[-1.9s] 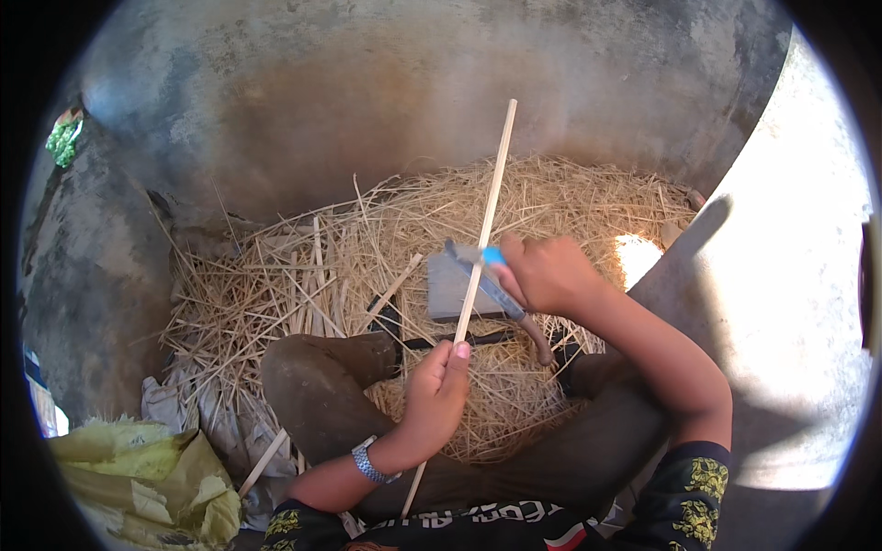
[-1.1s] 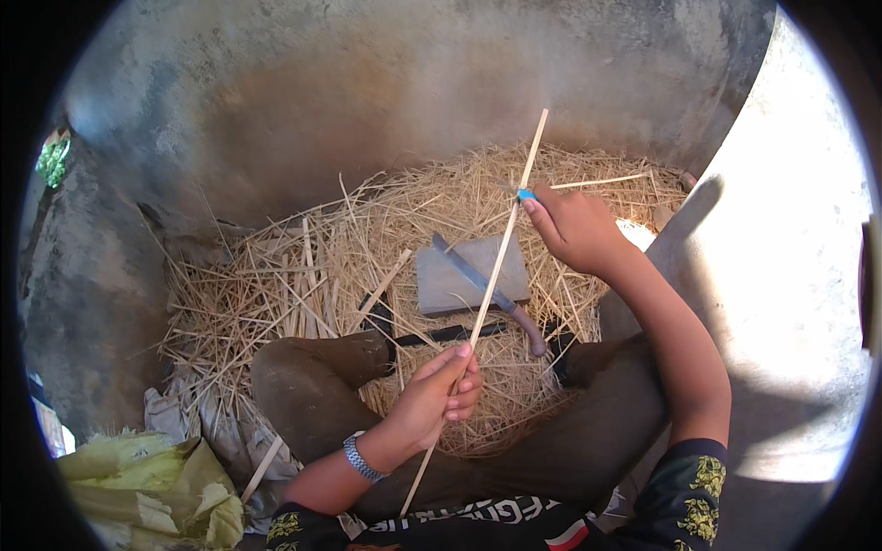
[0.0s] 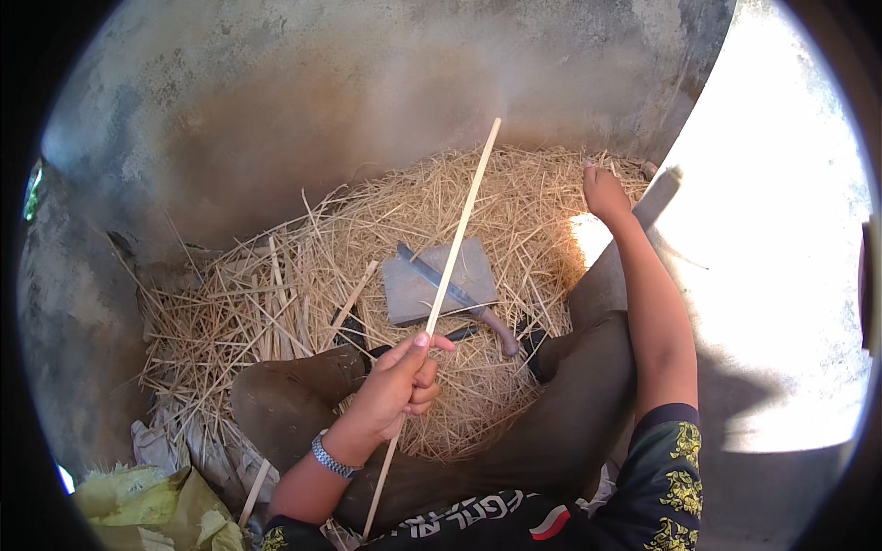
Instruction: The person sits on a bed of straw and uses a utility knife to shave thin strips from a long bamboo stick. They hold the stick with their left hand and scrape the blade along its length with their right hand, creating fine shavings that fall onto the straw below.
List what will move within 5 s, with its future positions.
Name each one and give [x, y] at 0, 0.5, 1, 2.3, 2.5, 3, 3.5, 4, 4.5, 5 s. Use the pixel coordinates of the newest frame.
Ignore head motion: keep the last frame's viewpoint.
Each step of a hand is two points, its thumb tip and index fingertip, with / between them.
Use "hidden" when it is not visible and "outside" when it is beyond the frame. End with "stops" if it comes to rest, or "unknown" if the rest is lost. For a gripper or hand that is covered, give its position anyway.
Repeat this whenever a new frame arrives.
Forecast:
long thin bamboo stick: [433, 320] [415, 283] [408, 292] [383, 308] [384, 310] [415, 295] [384, 297] [415, 296] [410, 312] [401, 303]
blue utility knife: [593, 174] [497, 162] [441, 209] [420, 245] [421, 244] [459, 173] [419, 251] [487, 156] [592, 144] [434, 215]
left hand: [421, 335]/[436, 359] [410, 277]/[427, 290] [408, 256]/[425, 261] [389, 268]/[395, 271] [388, 268]/[394, 271] [416, 288]/[422, 292] [384, 279]/[396, 295] [418, 296]/[420, 309] [407, 320]/[413, 334] [402, 283]/[412, 293]
right hand: [584, 164]/[589, 183] [484, 168]/[498, 167] [437, 213]/[446, 206] [429, 246]/[435, 248] [431, 246]/[437, 248] [469, 181]/[471, 183] [429, 252]/[433, 252] [499, 164]/[497, 165] [591, 159]/[594, 160] [445, 218]/[449, 221]

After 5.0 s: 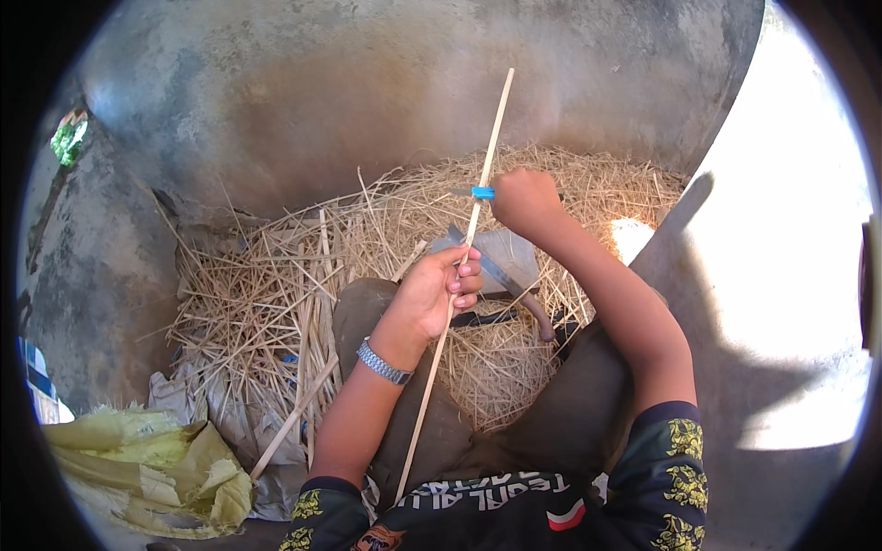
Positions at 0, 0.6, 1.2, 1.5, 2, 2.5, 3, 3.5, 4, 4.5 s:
long thin bamboo stick: [462, 264] [443, 272] [473, 263] [443, 265] [470, 261] [462, 253] [461, 262] [431, 245] [448, 248] [433, 248]
blue utility knife: [495, 194] [474, 231] [531, 153] [469, 244] [526, 156] [500, 180] [498, 170] [455, 215] [474, 222] [460, 213]
left hand: [464, 246]/[473, 257] [447, 240]/[451, 245] [471, 260]/[477, 265] [444, 252]/[449, 258] [469, 258]/[475, 265] [462, 256]/[467, 264] [461, 262]/[467, 271] [431, 246]/[439, 253] [443, 250]/[455, 262] [433, 248]/[443, 263]
right hand: [505, 197]/[508, 201] [485, 234]/[489, 237] [540, 164]/[540, 166] [480, 241]/[484, 241] [534, 167]/[535, 171] [510, 188]/[511, 190] [507, 181]/[510, 185] [464, 211]/[467, 213] [487, 223]/[489, 224] [470, 208]/[476, 207]

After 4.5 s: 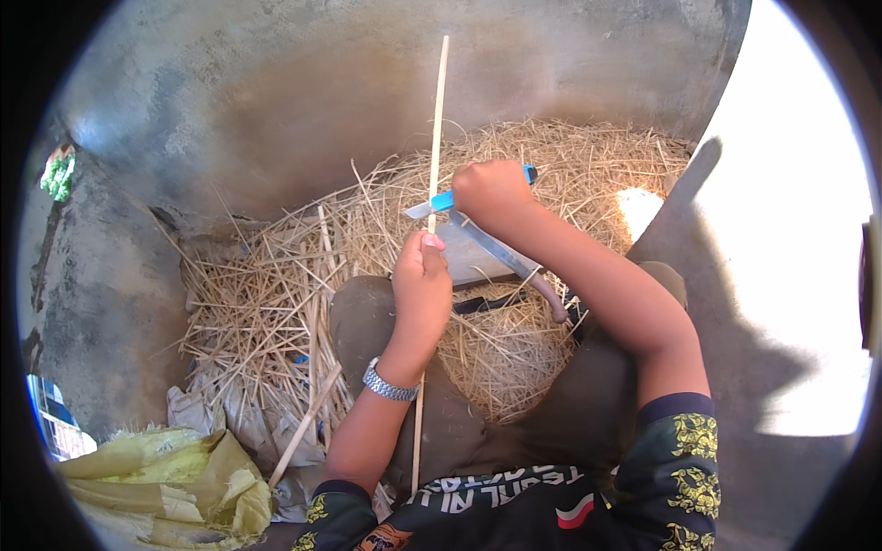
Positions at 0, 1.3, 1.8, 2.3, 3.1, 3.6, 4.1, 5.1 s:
long thin bamboo stick: [430, 237] [458, 275] [487, 283] [474, 276] [477, 299] [506, 289] [486, 291] [479, 288]
blue utility knife: [456, 197] [504, 202] [549, 136] [525, 161] [567, 197] [526, 273] [510, 287] [499, 289]
left hand: [430, 237]/[442, 252] [453, 292]/[462, 298] [481, 315]/[494, 323] [468, 305]/[474, 325] [462, 322]/[479, 334] [499, 305]/[506, 313] [485, 307]/[493, 316] [479, 315]/[479, 322]
right hand: [467, 191]/[474, 190] [512, 201]/[518, 202] [555, 147]/[557, 152] [536, 167]/[537, 169] [557, 202]/[566, 209] [516, 283]/[531, 276] [502, 284]/[513, 281] [497, 288]/[501, 282]

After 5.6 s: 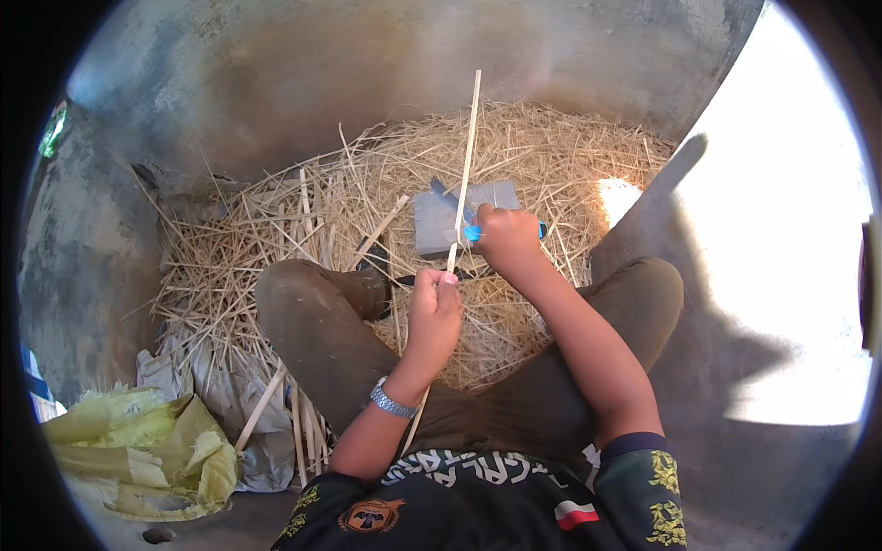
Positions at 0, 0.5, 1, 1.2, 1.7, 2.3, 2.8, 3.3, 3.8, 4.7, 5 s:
long thin bamboo stick: [452, 259] [463, 274] [505, 252] [525, 269] [473, 259] [438, 248] [479, 233] [486, 226] [489, 267] [433, 254] [434, 248]
blue utility knife: [484, 233] [497, 208] [590, 102] [612, 116] [515, 133] [475, 215] [523, 148] [517, 161] [614, 120] [457, 244] [469, 198]
left hand: [451, 274]/[452, 282] [455, 285]/[466, 301] [477, 304]/[485, 331] [493, 326]/[495, 349] [456, 289]/[457, 319] [430, 268]/[434, 297] [470, 282]/[472, 312] [463, 287]/[467, 319] [469, 301]/[476, 322] [431, 274]/[437, 287] [431, 269]/[440, 289]
right hand: [482, 224]/[489, 225] [497, 213]/[504, 216] [585, 108]/[586, 110] [605, 117]/[609, 120] [509, 141]/[519, 143] [476, 222]/[485, 215] [523, 154]/[535, 158] [517, 166]/[528, 165] [605, 124]/[608, 133] [460, 236]/[467, 233] [476, 189]/[480, 185]

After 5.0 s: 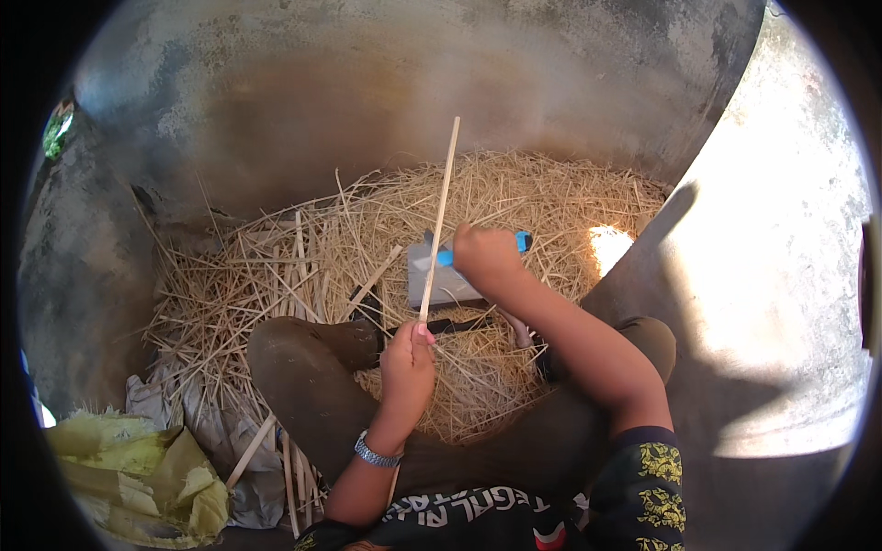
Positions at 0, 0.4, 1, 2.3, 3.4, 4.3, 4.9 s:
long thin bamboo stick: [425, 306] [475, 328] [516, 359] [475, 317] [416, 281] [436, 308] [443, 300]
blue utility knife: [459, 255] [553, 195] [618, 199] [534, 206] [431, 254] [496, 245] [518, 199]
left hand: [422, 327]/[430, 346] [466, 350]/[467, 370] [482, 408]/[481, 428] [471, 329]/[466, 336] [402, 320]/[421, 323] [442, 283]/[452, 295] [449, 289]/[448, 313]
right hand: [466, 246]/[471, 242] [558, 191]/[562, 190] [615, 197]/[615, 196] [537, 210]/[538, 211] [434, 269]/[439, 262] [491, 255]/[503, 268] [509, 212]/[523, 225]

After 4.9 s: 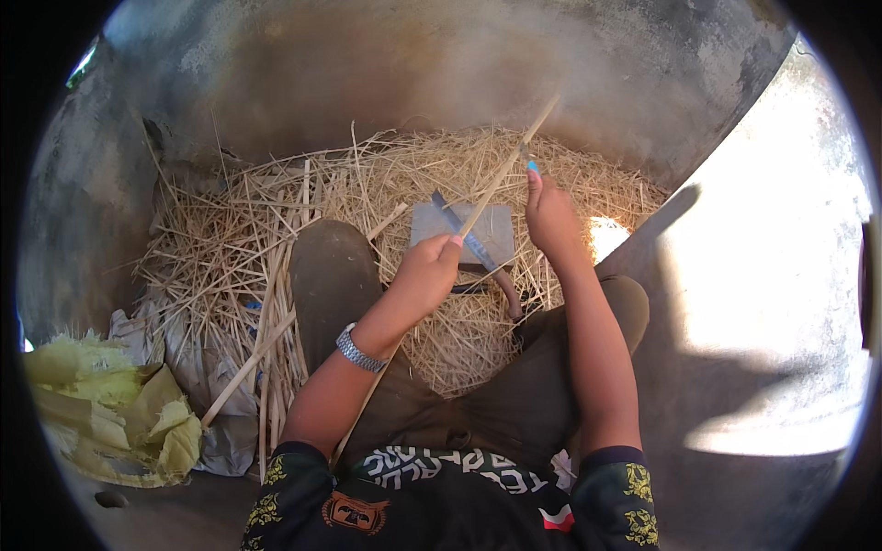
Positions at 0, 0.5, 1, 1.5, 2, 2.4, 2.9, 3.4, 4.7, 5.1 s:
long thin bamboo stick: [452, 248] [426, 277] [450, 280] [435, 279] [443, 279] [458, 268] [420, 263] [425, 251] [435, 226] [442, 221]
blue utility knife: [533, 169] [461, 252] [527, 200] [483, 221] [563, 194] [540, 197] [457, 220] [453, 214] [467, 198] [461, 225]
left hand: [459, 238]/[454, 261] [427, 277]/[423, 298] [443, 284]/[437, 310] [437, 286]/[429, 307] [445, 278]/[435, 305] [445, 284]/[445, 311] [420, 267]/[426, 281] [424, 268]/[428, 281] [432, 226]/[444, 248] [437, 248]/[440, 258]
right hand: [524, 179]/[534, 195] [455, 263]/[479, 258] [530, 209]/[532, 227] [499, 210]/[509, 221] [565, 182]/[547, 205] [521, 178]/[514, 193] [461, 226]/[475, 239] [457, 220]/[470, 238] [457, 206]/[464, 203] [452, 213]/[464, 218]

